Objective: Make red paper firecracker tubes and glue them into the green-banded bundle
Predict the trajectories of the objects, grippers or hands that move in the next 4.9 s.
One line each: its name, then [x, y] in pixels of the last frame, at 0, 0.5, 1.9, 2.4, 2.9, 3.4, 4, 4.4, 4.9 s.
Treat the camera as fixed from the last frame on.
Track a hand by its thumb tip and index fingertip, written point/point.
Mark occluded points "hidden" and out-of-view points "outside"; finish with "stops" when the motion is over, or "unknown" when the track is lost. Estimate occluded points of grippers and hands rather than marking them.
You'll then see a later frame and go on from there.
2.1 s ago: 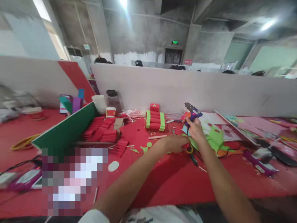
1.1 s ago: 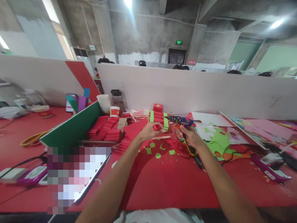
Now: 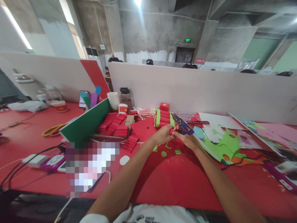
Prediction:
blue hot glue gun: [184, 126] [191, 131] [190, 126] stops
red paper tube: [171, 131] [172, 135] [164, 126] stops
left hand: [176, 137]/[174, 135] [180, 147]/[174, 144] [169, 128]/[165, 128] stops
right hand: [173, 131]/[176, 131] [177, 134]/[181, 134] [185, 129]/[185, 135] [183, 129]/[186, 136] [183, 129]/[187, 137] [183, 129]/[188, 137] [184, 128]/[189, 137] [186, 128]/[184, 133] [185, 127]/[188, 136]

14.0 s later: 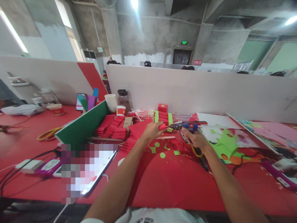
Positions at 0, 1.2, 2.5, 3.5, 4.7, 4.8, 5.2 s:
blue hot glue gun: [186, 126] [192, 122] [189, 133] [190, 135] hidden hidden hidden
small green paper circle: [162, 155] [162, 155] [162, 155] [163, 155] [172, 128] stops
left hand: [167, 129]/[163, 129] [166, 125]/[161, 128] [167, 125]/[163, 127] [167, 125]/[163, 128] [173, 137]/[168, 137] stops
right hand: [181, 129]/[186, 138] [185, 131]/[191, 134] [188, 136]/[192, 135] [164, 158]/[164, 158] [175, 129]/[173, 127] stops

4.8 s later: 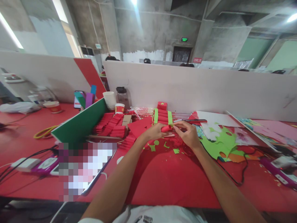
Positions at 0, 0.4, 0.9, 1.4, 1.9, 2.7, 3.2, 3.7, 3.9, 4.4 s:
right hand: [174, 127]/[173, 126] [174, 128]/[172, 127] [172, 130]/[171, 129] [174, 134]/[168, 128] [173, 133]/[169, 127] [171, 132]/[167, 129] [174, 131]/[171, 127] [173, 134]/[168, 127] stops

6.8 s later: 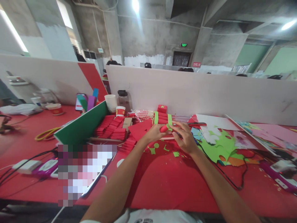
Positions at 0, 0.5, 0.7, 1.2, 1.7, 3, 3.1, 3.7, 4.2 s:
red paper tube: [164, 129] [164, 129] [164, 127] [161, 131] [163, 130] [172, 132] [172, 131] [167, 133] [166, 129]
left hand: [171, 133]/[166, 135] [171, 133]/[167, 133] [172, 130]/[166, 133] [165, 120]/[166, 130] unknown
right hand: [174, 134]/[169, 126] [179, 131]/[174, 128] [178, 128]/[177, 125] [167, 138]/[166, 133] [168, 140]/[159, 136] [169, 136]/[169, 129] [169, 135]/[169, 129] [170, 140]/[169, 129] [190, 133]/[192, 135]

